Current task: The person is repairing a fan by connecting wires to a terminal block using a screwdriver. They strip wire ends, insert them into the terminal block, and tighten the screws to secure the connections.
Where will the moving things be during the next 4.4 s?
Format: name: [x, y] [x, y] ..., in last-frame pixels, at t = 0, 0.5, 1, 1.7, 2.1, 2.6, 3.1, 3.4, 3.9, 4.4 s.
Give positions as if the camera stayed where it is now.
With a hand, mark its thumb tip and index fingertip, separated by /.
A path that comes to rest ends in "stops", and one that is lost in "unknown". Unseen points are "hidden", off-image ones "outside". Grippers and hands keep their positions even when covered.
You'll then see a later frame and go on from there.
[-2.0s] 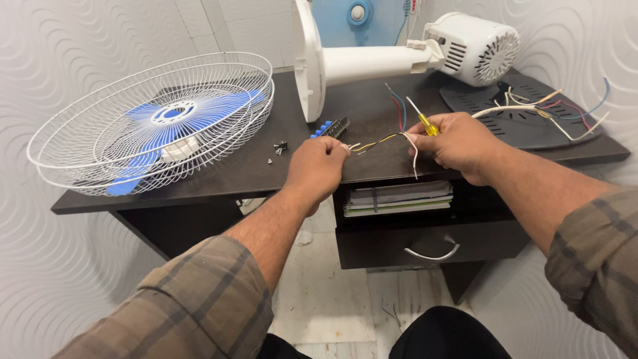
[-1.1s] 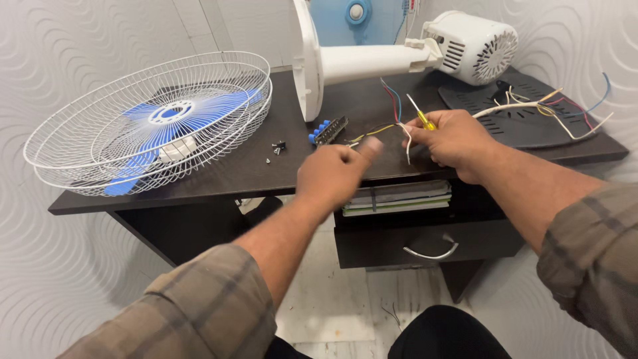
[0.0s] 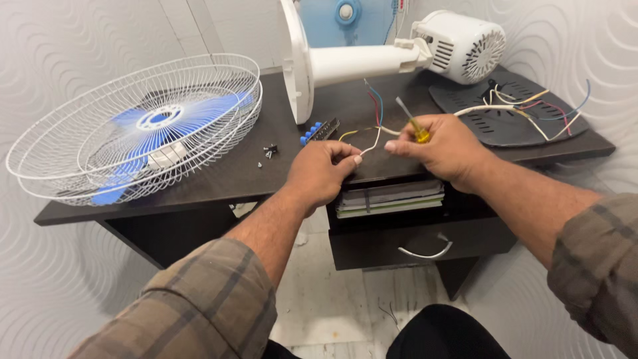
yellow-handled screwdriver: [418, 128] [392, 142] [394, 141] [393, 142] [392, 141] [394, 140] [395, 141] [394, 140] stops
white cable with colored wires: [459, 113] [445, 120] stops
left hand: [360, 160]/[360, 158] [361, 163]/[360, 165] [357, 148]/[357, 165] [363, 152]/[362, 161] [357, 137]/[355, 169] [368, 159]/[367, 155] [365, 153]/[364, 160] [362, 150]/[363, 160] [353, 132]/[359, 163] [362, 159]/[361, 145]
right hand: [391, 149]/[398, 149] [374, 159]/[376, 160] [374, 157]/[375, 158] [373, 159]/[374, 160] [375, 158]/[376, 160] [374, 155]/[373, 157] [375, 157]/[374, 158] [374, 157]/[374, 159] [376, 152]/[378, 156] [374, 150]/[373, 156]

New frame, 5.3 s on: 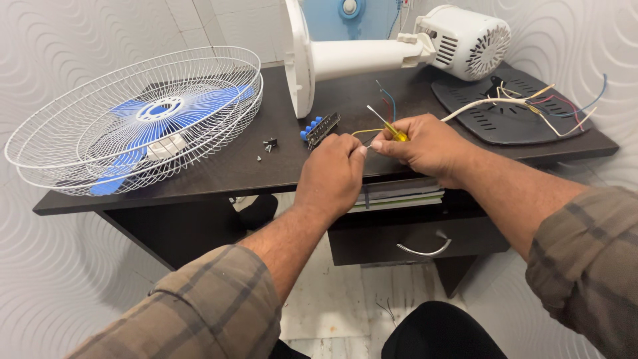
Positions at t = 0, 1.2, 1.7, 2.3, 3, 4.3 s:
left hand: [362, 149]/[359, 152] [369, 155]/[363, 160] [370, 159]/[371, 161] [368, 163]/[360, 155] [365, 152]/[365, 164] [369, 149]/[368, 155]

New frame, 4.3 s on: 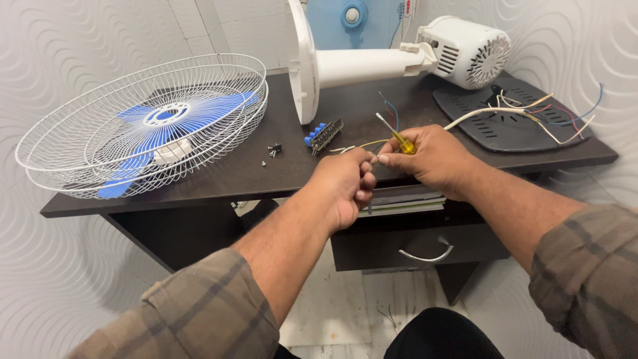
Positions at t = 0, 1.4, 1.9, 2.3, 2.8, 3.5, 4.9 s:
yellow-handled screwdriver: [402, 141] [401, 104] [404, 104] [398, 111] [393, 104] [397, 118] [432, 146]
white cable with colored wires: [452, 125] [458, 115] [461, 114] [466, 118] [460, 117] [463, 117] [443, 114]
left hand: [370, 153]/[369, 159] [370, 113]/[356, 117] [365, 119]/[360, 120] [361, 120]/[360, 127] [373, 127]/[369, 137] [357, 120]/[363, 126] [372, 115]/[374, 129]
right hand: [383, 162]/[385, 161] [382, 123]/[386, 127] [382, 123]/[385, 128] [379, 131]/[386, 125] [380, 123]/[383, 132] [381, 135]/[400, 113] [385, 125]/[382, 118]

